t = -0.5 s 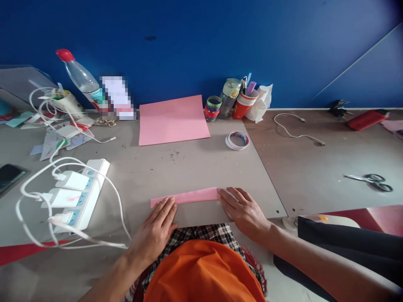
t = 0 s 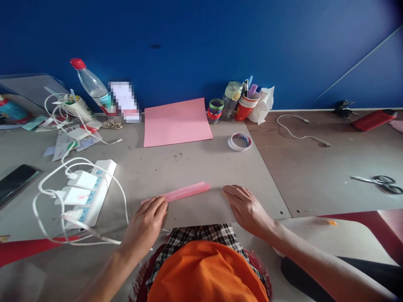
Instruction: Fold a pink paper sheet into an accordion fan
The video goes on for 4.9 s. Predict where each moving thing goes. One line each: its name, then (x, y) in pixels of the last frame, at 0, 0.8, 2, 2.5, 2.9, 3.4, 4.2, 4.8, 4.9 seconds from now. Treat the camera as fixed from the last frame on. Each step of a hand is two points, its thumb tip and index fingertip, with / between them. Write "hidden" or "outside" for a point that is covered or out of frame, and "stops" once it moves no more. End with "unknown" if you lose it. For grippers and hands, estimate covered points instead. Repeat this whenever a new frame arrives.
pleated pink paper fan: (177, 195) (188, 188) (197, 202) (194, 208) stops
left hand: (164, 210)/(170, 201) (180, 196)/(184, 197) (183, 201)/(185, 205) (186, 205)/(186, 210) (179, 206)/(182, 212) (174, 210)/(180, 212) (173, 218)/(178, 221) (162, 227)/(174, 216) (158, 229)/(173, 217)
right hand: (234, 201)/(222, 195) (200, 200)/(197, 186) (208, 200)/(203, 189) (205, 206)/(202, 205) (206, 206)/(204, 206) (207, 207)/(204, 206) (211, 213)/(209, 213) (223, 214)/(214, 211) (227, 213)/(218, 210)

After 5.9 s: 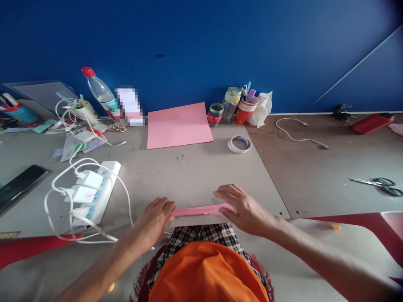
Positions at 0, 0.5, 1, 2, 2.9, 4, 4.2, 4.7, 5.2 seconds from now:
pleated pink paper fan: (196, 211) (189, 179) (199, 185) (197, 204) (197, 196) (194, 196) (195, 195) (196, 196) (194, 201)
left hand: (170, 214)/(174, 212) (178, 200)/(177, 207) (189, 204)/(196, 212) (179, 229)/(194, 245) (188, 216)/(188, 218) (180, 204)/(184, 210) (181, 204)/(185, 210) (181, 204)/(181, 211) (177, 206)/(180, 208)
right hand: (223, 205)/(213, 195) (233, 187)/(229, 176) (196, 186)/(196, 193) (208, 171)/(207, 174) (208, 173)/(212, 177) (220, 178)/(221, 181) (220, 178)/(220, 179) (220, 179)/(218, 176) (212, 200)/(206, 194)

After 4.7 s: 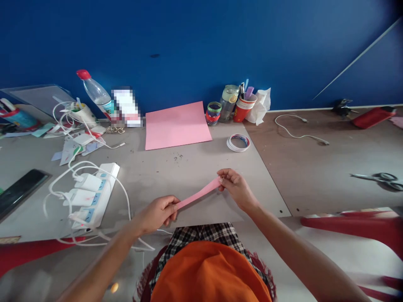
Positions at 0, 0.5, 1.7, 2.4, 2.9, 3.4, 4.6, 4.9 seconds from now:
pleated pink paper fan: (195, 196) (193, 202) (196, 207) (197, 203) stops
left hand: (180, 205)/(180, 212) (176, 207)/(180, 209) (183, 207)/(186, 209) (181, 205)/(182, 210) (181, 204)/(182, 209) (187, 203)/(186, 207) (189, 204)/(187, 208) (185, 206)/(186, 209)
right hand: (220, 179)/(218, 175) (212, 201)/(205, 195) (207, 203)/(208, 206) (208, 199)/(210, 204) (207, 201)/(210, 205) (204, 203)/(204, 203) (198, 204)/(201, 206) (204, 207)/(202, 206)

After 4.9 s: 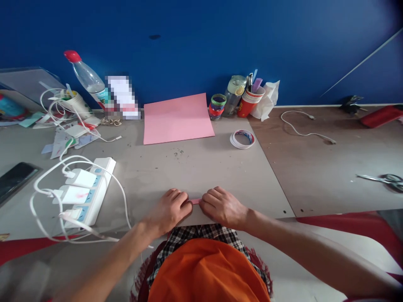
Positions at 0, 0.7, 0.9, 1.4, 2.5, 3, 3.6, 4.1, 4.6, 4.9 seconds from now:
left hand: (186, 205)/(186, 208) (184, 205)/(188, 207) (183, 204)/(187, 208) (184, 204)/(187, 208) (183, 205)/(187, 208) (173, 208)/(179, 209) (175, 204)/(179, 206) (175, 204)/(179, 208) (174, 209)/(181, 206) (169, 211)/(178, 208)
right hand: (205, 207)/(203, 205) (219, 199)/(217, 201) (222, 200)/(218, 202) (224, 201)/(219, 202) (231, 199)/(227, 202) stops

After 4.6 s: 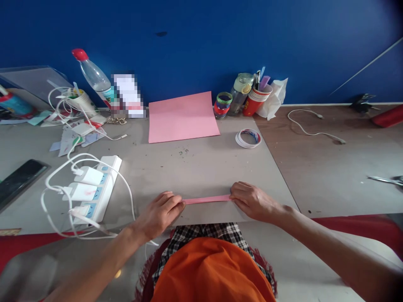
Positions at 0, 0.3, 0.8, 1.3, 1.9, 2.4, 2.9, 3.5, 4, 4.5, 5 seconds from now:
pleated pink paper fan: (204, 200) (203, 199) (202, 199) (202, 200) (203, 200) (202, 202) (198, 160) (204, 143) (209, 137) (211, 129) (209, 127)
left hand: (180, 208)/(187, 204) (175, 209)/(183, 207) (170, 209)/(176, 207) (163, 208)/(172, 207) (185, 212)/(188, 198) (175, 202)/(179, 202) (197, 184)/(192, 190) (204, 170)/(204, 173) (205, 161)/(204, 167) (200, 154)/(201, 161) (191, 150)/(191, 162)
right hand: (234, 197)/(233, 204) (234, 197)/(233, 204) (234, 197)/(233, 204) (234, 197)/(233, 204) (234, 197)/(235, 205) (243, 191)/(236, 183) (224, 168)/(216, 163) (198, 149)/(202, 158) (204, 142)/(205, 152) (210, 139)/(210, 147) (205, 142)/(207, 150)

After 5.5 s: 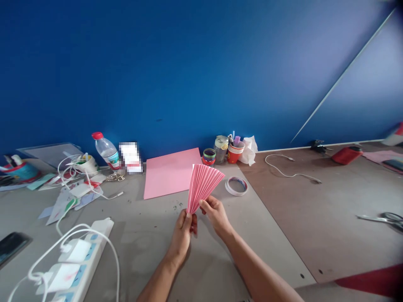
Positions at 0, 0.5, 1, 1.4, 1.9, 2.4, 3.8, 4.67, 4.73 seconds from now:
pleated pink paper fan: (201, 186) (196, 189) (193, 187) (192, 186) (197, 187) (194, 188) (188, 187) (191, 183) (191, 184)
left hand: (192, 211)/(194, 220) (193, 212)/(196, 219) (185, 209)/(185, 220) (182, 209)/(184, 219) (187, 210)/(189, 218) (180, 207)/(180, 214) (178, 211)/(191, 206) (183, 210)/(186, 203) (181, 209)/(184, 202)
right hand: (200, 200)/(202, 206) (198, 202)/(199, 208) (197, 205)/(199, 210) (196, 207)/(199, 214) (207, 198)/(208, 202) (204, 202)/(207, 207) (184, 222)/(183, 220) (189, 214)/(185, 218) (189, 215)/(184, 217)

